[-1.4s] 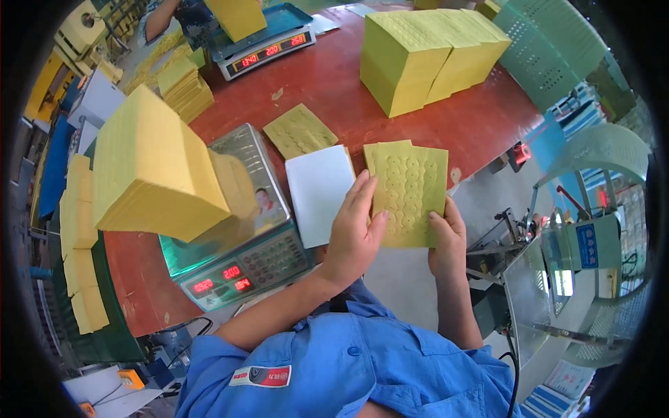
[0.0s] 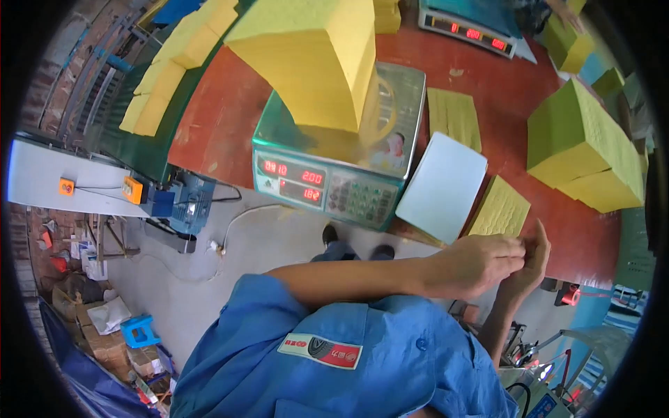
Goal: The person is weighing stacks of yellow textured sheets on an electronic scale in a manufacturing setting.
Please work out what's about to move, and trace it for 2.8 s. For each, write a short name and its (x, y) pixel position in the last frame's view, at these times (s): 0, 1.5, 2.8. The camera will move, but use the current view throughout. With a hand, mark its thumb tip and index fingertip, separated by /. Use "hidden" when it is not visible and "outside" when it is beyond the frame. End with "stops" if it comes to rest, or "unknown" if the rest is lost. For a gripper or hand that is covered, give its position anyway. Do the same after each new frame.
thin bunch of yellow embossed sheets: hidden (380, 95) (503, 220)
left hand: (501, 275)/(521, 259) (328, 171)/(328, 175) (473, 270)/(479, 253)
right hand: (518, 243)/(535, 223) (455, 163)/(434, 125) (516, 241)/(527, 221)

